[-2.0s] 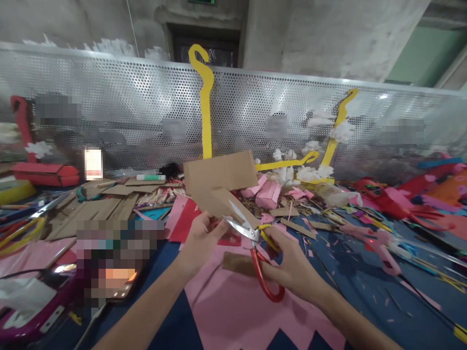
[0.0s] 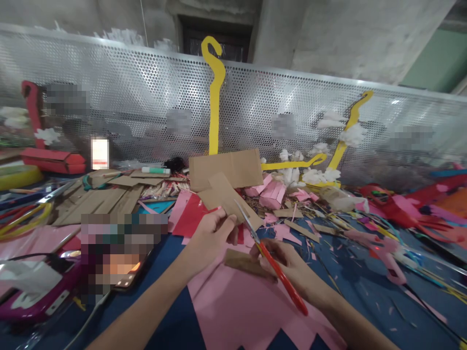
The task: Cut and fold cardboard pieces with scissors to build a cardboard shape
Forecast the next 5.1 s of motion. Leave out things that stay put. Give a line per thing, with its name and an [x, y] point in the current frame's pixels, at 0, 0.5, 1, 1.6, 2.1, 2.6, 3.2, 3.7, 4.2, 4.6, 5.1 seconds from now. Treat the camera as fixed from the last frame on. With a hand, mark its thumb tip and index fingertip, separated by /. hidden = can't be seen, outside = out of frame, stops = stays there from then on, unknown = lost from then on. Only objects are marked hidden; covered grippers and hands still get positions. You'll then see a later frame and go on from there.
scissors with red and yellow handles: [265, 253] [265, 253] [266, 253] [262, 253] [259, 253] [257, 252] [260, 254] [260, 261] [254, 257] [254, 257] [260, 259]
narrow brown cardboard strip: [227, 198] [228, 198] [226, 199] [226, 199] [224, 197] [226, 198] [237, 205] [237, 209] [235, 213] [235, 215] [241, 226]
left hand: [236, 215]/[236, 234] [236, 215]/[235, 235] [238, 216]/[240, 233] [236, 216]/[240, 230] [234, 217]/[240, 229] [234, 216]/[239, 231] [235, 214]/[231, 233] [237, 216]/[237, 238] [231, 209]/[225, 230] [232, 210]/[226, 230] [237, 217]/[232, 242]
right hand: [258, 260]/[256, 261] [257, 261]/[255, 262] [258, 261]/[256, 262] [255, 261]/[254, 260] [254, 261]/[252, 262] [252, 265]/[254, 267] [253, 278]/[254, 266] [257, 272]/[248, 269] [255, 269]/[245, 271] [253, 272]/[245, 274] [255, 281]/[247, 263]

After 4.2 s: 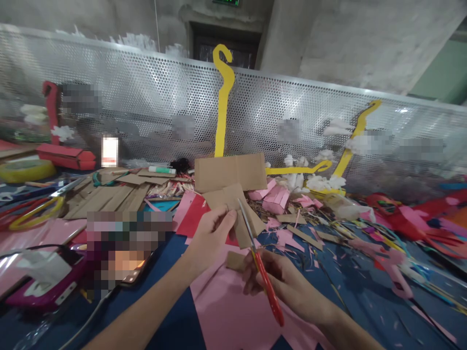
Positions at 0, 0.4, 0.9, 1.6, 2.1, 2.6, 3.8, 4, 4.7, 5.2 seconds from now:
scissors with red and yellow handles: [258, 261] [257, 259] [263, 263] [255, 264] [265, 268] [270, 275] [265, 277] [264, 277] [285, 227] [298, 246]
narrow brown cardboard strip: [240, 216] [240, 217] [246, 229] [240, 232] [246, 239] [248, 244] [246, 245] [245, 245] [243, 219] [254, 235]
left hand: [236, 211]/[230, 232] [237, 212]/[231, 232] [242, 220]/[236, 244] [235, 211]/[230, 230] [239, 214]/[232, 238] [241, 217]/[231, 240] [240, 218]/[230, 240] [240, 218]/[229, 243] [236, 212]/[228, 234] [247, 233]/[250, 236]
right hand: [259, 272]/[248, 274] [257, 274]/[248, 276] [258, 285]/[250, 266] [255, 276]/[245, 275] [271, 306]/[247, 266] [270, 290]/[251, 276] [260, 283]/[249, 281] [256, 280]/[249, 279] [281, 239]/[280, 235] [279, 240]/[274, 232]

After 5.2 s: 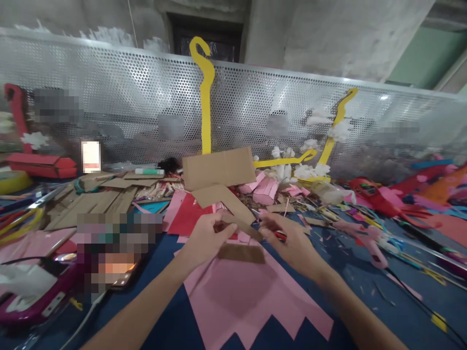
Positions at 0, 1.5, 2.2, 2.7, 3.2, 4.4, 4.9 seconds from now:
narrow brown cardboard strip: [242, 227] [244, 241] [272, 200] [255, 214] [249, 227] [248, 243] [249, 245]
wider brown cardboard strip: [242, 254] [242, 254] [244, 253] [239, 226] [238, 238] [235, 243] [238, 245]
left hand: [235, 225]/[238, 228] [226, 235]/[231, 240] [232, 256]/[230, 245] [234, 219]/[233, 218] [244, 226]/[242, 219] [245, 231]/[244, 228] [245, 234]/[247, 234]
right hand: [267, 229]/[262, 222] [265, 242]/[257, 243] [285, 213]/[288, 212] [271, 227]/[274, 230] [254, 244]/[258, 251] [255, 248]/[260, 259] [261, 253]/[267, 258]

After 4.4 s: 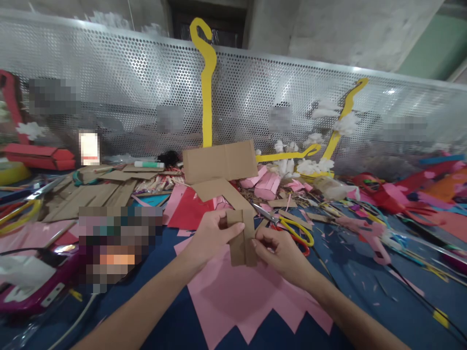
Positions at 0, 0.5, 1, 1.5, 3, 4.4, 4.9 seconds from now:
scissors with red and yellow handles: [287, 227] [287, 227] [278, 222] [284, 230] [263, 237] [261, 237] [259, 236]
narrow brown cardboard strip: [250, 238] [251, 240] [241, 254] stops
wider brown cardboard strip: [236, 237] [239, 240] [218, 217] [225, 215] [215, 195] [218, 198] [221, 196]
left hand: [246, 225]/[245, 222] [246, 229]/[248, 229] [215, 201]/[214, 196] [226, 208]/[224, 198] [237, 210]/[233, 206] [232, 204]/[232, 199] [229, 203]/[231, 201]
right hand: [256, 243]/[261, 254] [262, 248]/[268, 253] [277, 226]/[277, 228] [297, 238]/[287, 227] [257, 242]/[261, 232] [255, 247]/[270, 245] [253, 250]/[262, 235]

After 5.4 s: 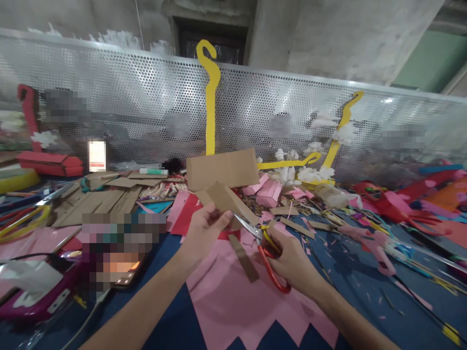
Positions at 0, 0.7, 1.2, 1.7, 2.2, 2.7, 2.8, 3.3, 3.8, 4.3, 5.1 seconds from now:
scissors with red and yellow handles: [265, 246] [263, 245] [262, 246] [260, 250] [261, 248] [258, 249] [259, 249] [259, 248] [255, 247] [256, 244] [272, 232]
wider brown cardboard strip: [225, 205] [226, 206] [234, 216] [234, 216] [238, 224] [235, 221] [236, 221] [239, 229] [237, 227] [241, 233] [233, 229]
left hand: [234, 212]/[235, 207] [233, 211]/[235, 204] [242, 218]/[239, 222] [235, 217]/[235, 222] [245, 225]/[245, 226] [241, 223]/[240, 224] [240, 220]/[239, 222] [238, 217]/[237, 223] [237, 215]/[235, 225] [243, 221]/[243, 229] [235, 213]/[233, 224]
right hand: [258, 254]/[270, 251] [254, 255]/[265, 253] [251, 261]/[255, 244] [250, 264]/[259, 256] [247, 269]/[250, 241] [249, 267]/[256, 257] [250, 265]/[256, 256] [248, 267]/[248, 243] [250, 259]/[250, 255] [250, 263]/[243, 243] [269, 242]/[257, 235]

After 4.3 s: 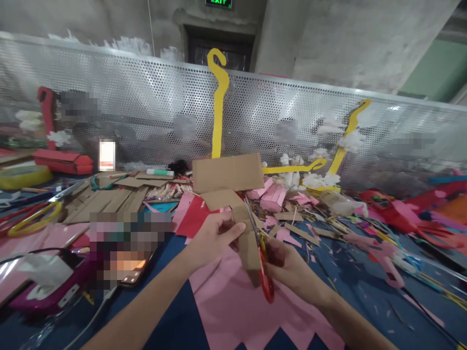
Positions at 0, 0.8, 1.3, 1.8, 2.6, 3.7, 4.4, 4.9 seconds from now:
scissors with red and yellow handles: [261, 249] [278, 237] [269, 257] [259, 267] [259, 268] [263, 264] [259, 265] [271, 258]
wider brown cardboard strip: [247, 237] [239, 233] [242, 235] [239, 226] [240, 229] [247, 238] [246, 238] [236, 219]
left hand: [249, 225]/[248, 233] [241, 217]/[239, 227] [235, 211]/[227, 226] [238, 211]/[229, 226] [240, 213]/[234, 226] [252, 221]/[245, 234] [248, 222]/[247, 234] [235, 208]/[234, 216]
right hand: [256, 267]/[248, 247] [275, 247]/[262, 240] [262, 274]/[257, 269] [257, 286]/[242, 265] [256, 288]/[246, 276] [259, 283]/[244, 266] [255, 284]/[241, 267] [274, 277]/[252, 257]

